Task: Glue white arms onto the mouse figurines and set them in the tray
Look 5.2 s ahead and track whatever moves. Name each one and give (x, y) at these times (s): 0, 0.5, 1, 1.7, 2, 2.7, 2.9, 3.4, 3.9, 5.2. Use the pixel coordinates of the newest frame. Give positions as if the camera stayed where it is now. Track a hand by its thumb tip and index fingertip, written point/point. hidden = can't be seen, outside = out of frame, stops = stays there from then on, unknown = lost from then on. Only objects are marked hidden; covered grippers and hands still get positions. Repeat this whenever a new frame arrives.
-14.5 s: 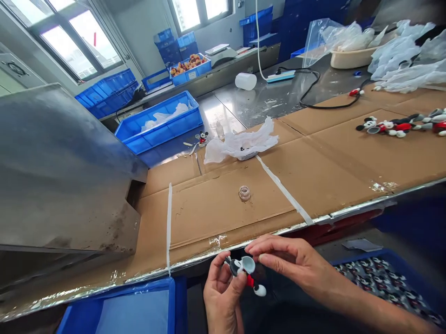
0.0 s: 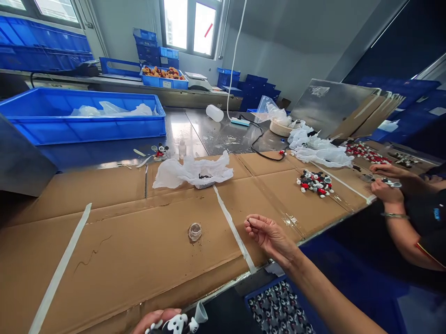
mouse figurine with red shorts: hidden hidden (173, 303) (172, 303) (170, 307) (172, 327) outside outside outside outside
tiny black plastic part: (248, 220) (250, 229) (220, 228) (190, 229) (189, 230) (174, 306) (172, 323) outside outside outside
right hand: (251, 220)/(248, 219) (250, 227)/(249, 227) (220, 225)/(222, 232) (189, 225)/(195, 232) (191, 226)/(194, 233) (178, 300)/(179, 318) (174, 313)/outside (175, 327)/outside outside outside

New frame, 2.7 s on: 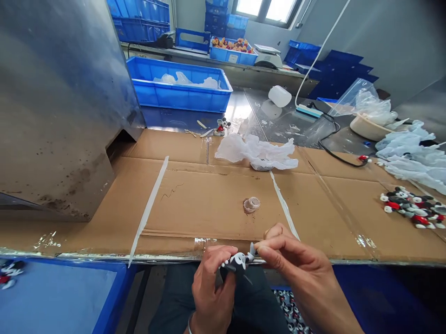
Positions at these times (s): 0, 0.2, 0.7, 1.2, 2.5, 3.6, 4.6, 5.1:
mouse figurine with red shorts: (238, 263) (242, 271) (241, 282) (246, 290) (253, 300) (259, 309) (261, 312) (257, 318)
tiny black plastic part: (254, 247) (251, 258) (252, 269) (255, 272) (259, 280) hidden hidden hidden
left hand: (234, 266)/(233, 255) (238, 275)/(236, 262) (244, 283)/(231, 272) (249, 291)/(243, 279) (257, 311)/(255, 291) (269, 324)/(267, 300) (272, 326)/(267, 306) outside/(259, 312)
right hand: (258, 244)/(258, 256) (253, 251)/(254, 267) (257, 261)/(258, 280) (257, 267)/(259, 285) (263, 271)/(264, 291) (264, 277)/(271, 302) (268, 283)/(270, 304) (269, 285)/(258, 309)

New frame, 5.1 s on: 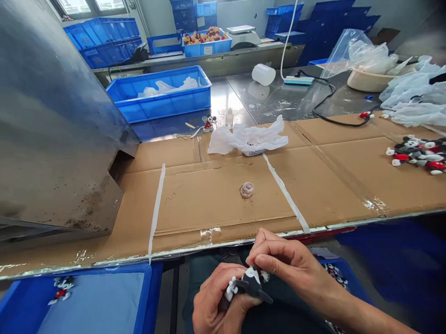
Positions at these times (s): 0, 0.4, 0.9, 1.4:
left hand: (261, 295)/(250, 277) (259, 297)/(244, 279) (256, 292)/(241, 278) (260, 300)/(248, 284)
right hand: (253, 254)/(251, 275) (253, 253)/(252, 276) (258, 251)/(251, 248) (249, 260)/(254, 276)

